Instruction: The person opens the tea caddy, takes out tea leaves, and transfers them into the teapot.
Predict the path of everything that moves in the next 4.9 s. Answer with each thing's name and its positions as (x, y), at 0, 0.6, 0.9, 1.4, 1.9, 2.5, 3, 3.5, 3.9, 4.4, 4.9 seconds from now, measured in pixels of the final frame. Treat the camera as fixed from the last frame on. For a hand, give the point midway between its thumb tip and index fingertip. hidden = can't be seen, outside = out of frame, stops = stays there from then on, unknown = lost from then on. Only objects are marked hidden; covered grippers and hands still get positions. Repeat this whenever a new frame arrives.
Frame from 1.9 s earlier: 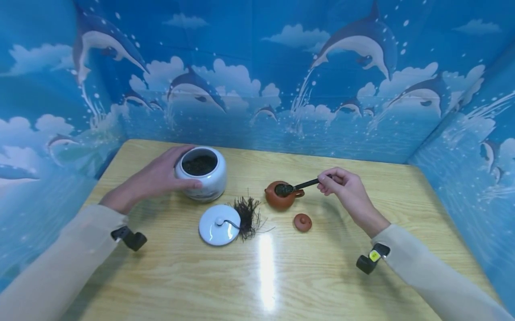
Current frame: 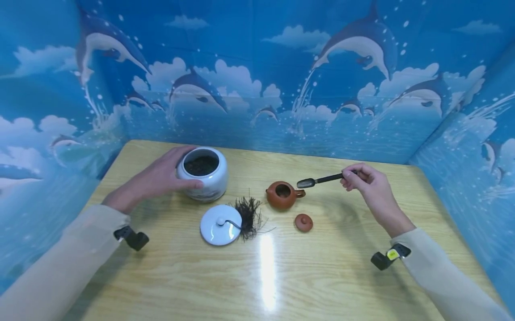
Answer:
black tea scoop: (323, 179) (373, 169) (382, 177) (381, 183) (377, 187) stops
small brown clay teapot lid: (303, 223) (303, 223) (303, 223) (303, 223) (303, 223) (303, 223) (303, 223) (304, 221) (303, 217) (294, 191) (287, 187)
left hand: (201, 164) (201, 164) (202, 164) (201, 164) (202, 163) (244, 154) (278, 185) (279, 192) stops
right hand: (343, 171) (392, 172) (398, 181) (393, 190) (391, 195) (365, 174) (323, 196) (304, 219) (303, 215) (295, 190) (287, 185)

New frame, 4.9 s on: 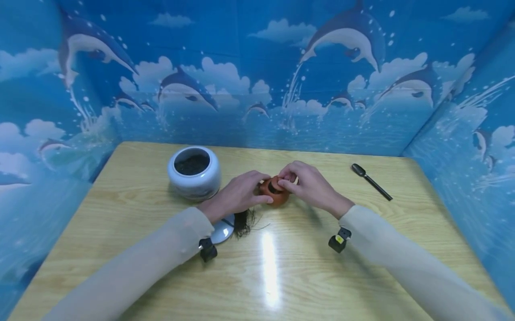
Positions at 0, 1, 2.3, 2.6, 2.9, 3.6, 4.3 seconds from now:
white ceramic caddy lid with tassel: (216, 225) (216, 225) (216, 225) (214, 224) (214, 223) (218, 204) (207, 162)
left hand: (272, 190) (269, 185) (180, 158) (182, 164) stops
right hand: (279, 182) (274, 182) (206, 222) (208, 221) (209, 223) (216, 202) (206, 159)

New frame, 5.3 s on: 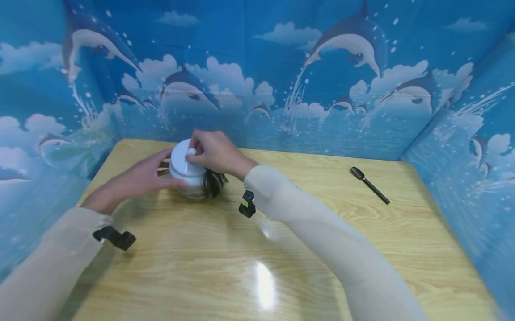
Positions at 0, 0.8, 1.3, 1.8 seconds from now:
right hand: (187, 154) (186, 153) (186, 155) (202, 153)

